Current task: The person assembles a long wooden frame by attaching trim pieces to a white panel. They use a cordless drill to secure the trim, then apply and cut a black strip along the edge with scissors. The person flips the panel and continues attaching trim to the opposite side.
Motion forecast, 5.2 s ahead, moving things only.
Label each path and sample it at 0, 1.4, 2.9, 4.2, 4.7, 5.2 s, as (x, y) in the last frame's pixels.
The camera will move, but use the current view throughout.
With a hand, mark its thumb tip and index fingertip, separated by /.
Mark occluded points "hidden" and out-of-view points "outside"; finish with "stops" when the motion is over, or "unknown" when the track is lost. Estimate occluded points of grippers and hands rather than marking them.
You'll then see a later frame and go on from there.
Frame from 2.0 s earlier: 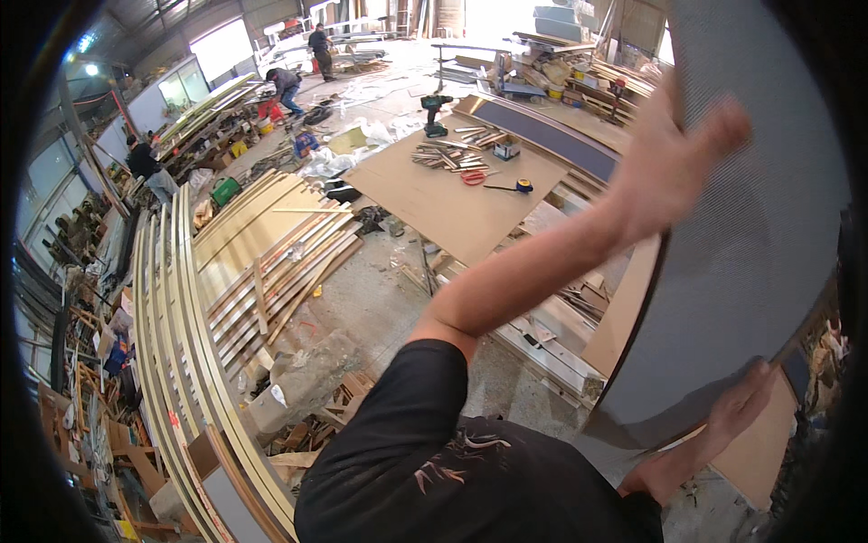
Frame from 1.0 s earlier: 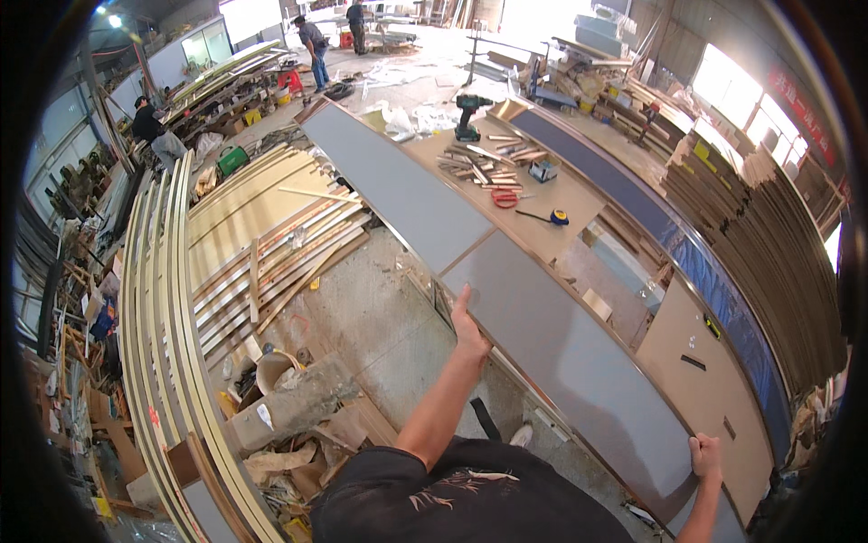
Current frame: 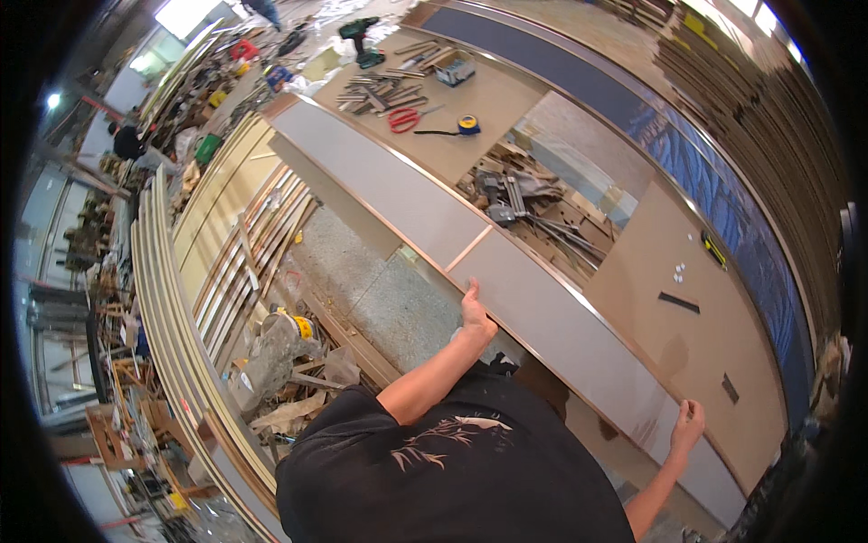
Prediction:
long grey panel with copper trim: (522, 292) (572, 265) (616, 265) stops
long blue patterned panel with copper trim: (671, 156) (671, 156) (663, 157) (678, 168) (707, 137) (618, 263)
left hand: (473, 277)/(495, 273) (434, 181)/(443, 182) (593, 122)/(605, 135) (596, 131)/(617, 129) (620, 78)/(642, 85) (504, 192)/(554, 181)
right hand: (685, 409)/(690, 409) (666, 400)/(665, 395) (730, 239)/(744, 214) (754, 250)/(768, 259) unknown

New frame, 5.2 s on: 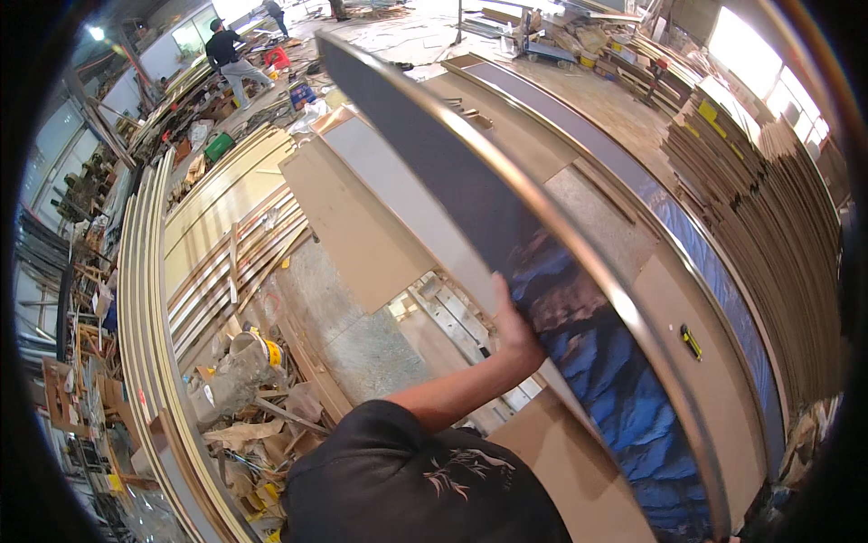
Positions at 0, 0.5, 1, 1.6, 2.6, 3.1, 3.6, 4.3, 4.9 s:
long blue patterned panel with copper trim: (597, 353) (498, 412) (481, 416) (467, 445) (441, 412) (493, 401) (508, 397) (498, 413) (490, 422)
left hand: (498, 271)/(547, 266) (409, 333)/(447, 326) (371, 258)/(370, 254) (328, 283)/(334, 285) (367, 326)/(361, 314) (417, 328)/(421, 328) (404, 339)/(411, 350) (407, 356)/(406, 366) (400, 338)/(406, 339)
right hand: (714, 538)/(734, 533) outside (556, 527)/(585, 537) outside outside (612, 519)/(635, 516) (621, 492)/(641, 495) (630, 483)/(637, 484) (585, 542)/(569, 540)

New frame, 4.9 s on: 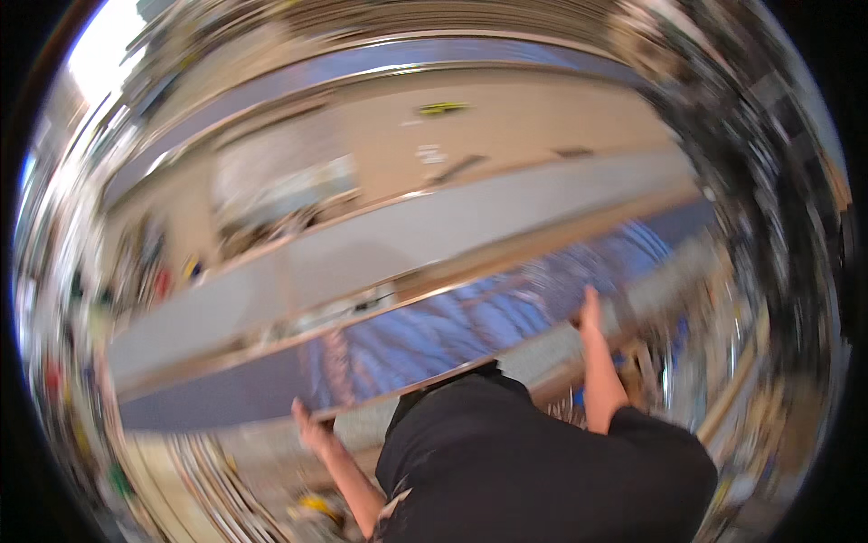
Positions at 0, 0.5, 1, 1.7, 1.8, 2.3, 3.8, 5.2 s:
long blue patterned panel with copper trim: (414, 342) (450, 307) (440, 303) (406, 325) (404, 333) (580, 252) stops
short copper and black trim piece: (574, 152) (574, 152) (574, 152) (574, 152) (574, 152) (552, 161) (572, 149) (687, 246)
short copper and black trim piece: (457, 168) (457, 168) (457, 168) (457, 168) (457, 168) (457, 168) (509, 215) (684, 282)
left hand: (295, 406)/(301, 397) (273, 396)/(288, 395) (272, 394)/(291, 394) (279, 401)/(293, 396) (279, 404)/(292, 398) (283, 441)/(301, 436) (497, 232)/(496, 228) (684, 274)/(683, 280)
right hand: (586, 286)/(576, 299) (571, 273)/(564, 290) (565, 272)/(562, 287) (515, 258)/(522, 266) (517, 231)/(523, 239) (556, 163)/(555, 154) (580, 141)/(573, 136) (690, 226)/(683, 218)

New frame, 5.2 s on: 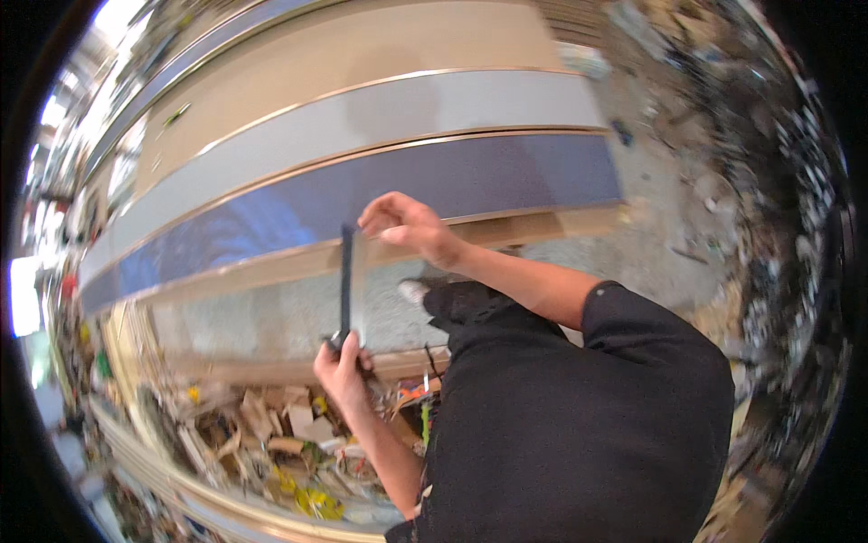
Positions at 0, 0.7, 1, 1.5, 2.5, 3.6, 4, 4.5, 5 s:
short copper and black trim piece: (346, 282) (620, 133) (597, 108) (584, 110) (580, 111) (583, 101) stops
short copper and black trim piece: (332, 345) (517, 316) (562, 283) (561, 264) (579, 264) (582, 220) (602, 178) (590, 183) (588, 184)
left hand: (354, 332)/(354, 340) (511, 281)/(516, 291) (549, 248)/(553, 257) (555, 245)/(559, 255) (555, 230)/(563, 240) (538, 204)/(536, 195) (566, 189)/(561, 186) (564, 198)/(562, 197) (566, 199)/(563, 197)
right hand: (387, 240)/(369, 218) (593, 127)/(588, 136) (580, 99)/(580, 112) (568, 106)/(572, 120) (564, 106)/(575, 120) (615, 213)/(597, 211) (612, 188)/(613, 198) (598, 193)/(610, 201) (596, 194)/(599, 204)

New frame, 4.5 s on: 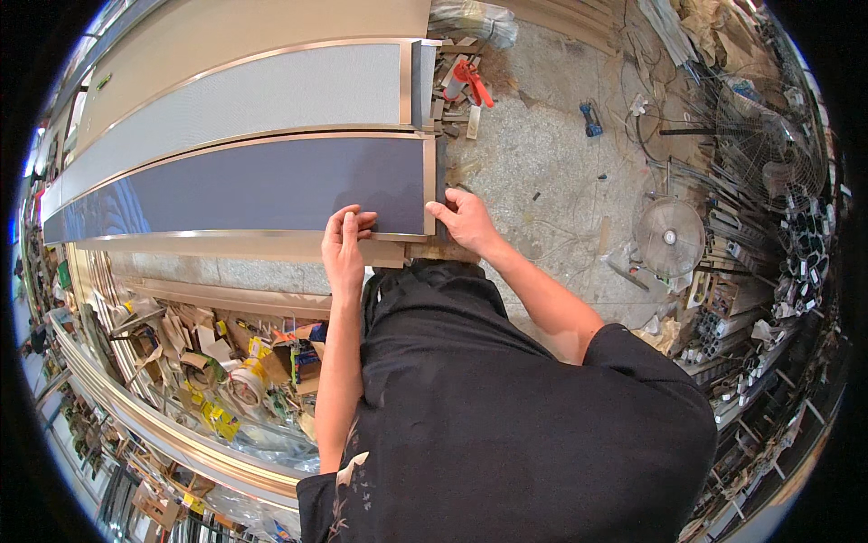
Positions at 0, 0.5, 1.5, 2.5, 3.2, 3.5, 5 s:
short copper and black trim piece: (434, 186) (431, 186) (432, 186) (434, 181) (433, 182) (428, 205) (430, 189)
left hand: (348, 214)/(359, 207) (354, 215)/(360, 209) (359, 214)/(362, 208) (408, 241)/(402, 179) (410, 239)/(404, 179) (414, 264)/(404, 205) (427, 189)/(421, 139)
right hand: (429, 204)/(450, 215) (425, 205)/(432, 215) (423, 203)/(435, 212) (417, 183)/(418, 193) (415, 187)/(421, 197) (413, 210)/(425, 221) (413, 196)/(416, 201)

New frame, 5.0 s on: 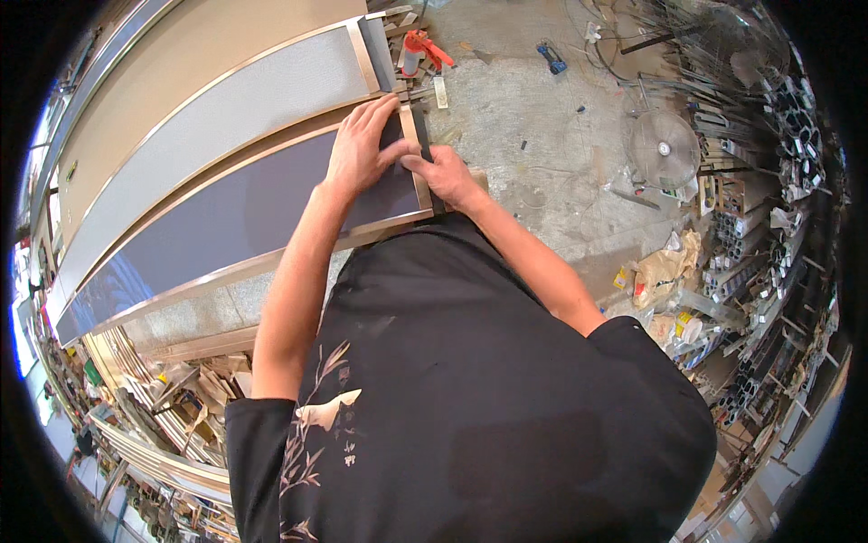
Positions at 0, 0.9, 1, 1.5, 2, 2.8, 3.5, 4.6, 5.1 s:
short copper and black trim piece: (418, 153) (417, 156) (415, 155) (415, 154) (416, 155) (418, 161) (322, 51) (305, 48) (305, 48)
left hand: (415, 151)/(394, 106) (419, 209)/(400, 161) (419, 208)/(399, 160) (418, 209)/(400, 161) (418, 210)/(399, 161) (420, 218)/(401, 167) (423, 220)/(402, 180) (430, 203)/(387, 152) (418, 191)/(390, 154)
right hand: (404, 164)/(409, 170) (404, 156)/(410, 164) (404, 155)/(406, 161) (404, 154)/(410, 164) (403, 156)/(417, 167) (408, 163)/(411, 169) (330, 52)/(339, 42) (369, 118)/(370, 107) (347, 118)/(362, 92)

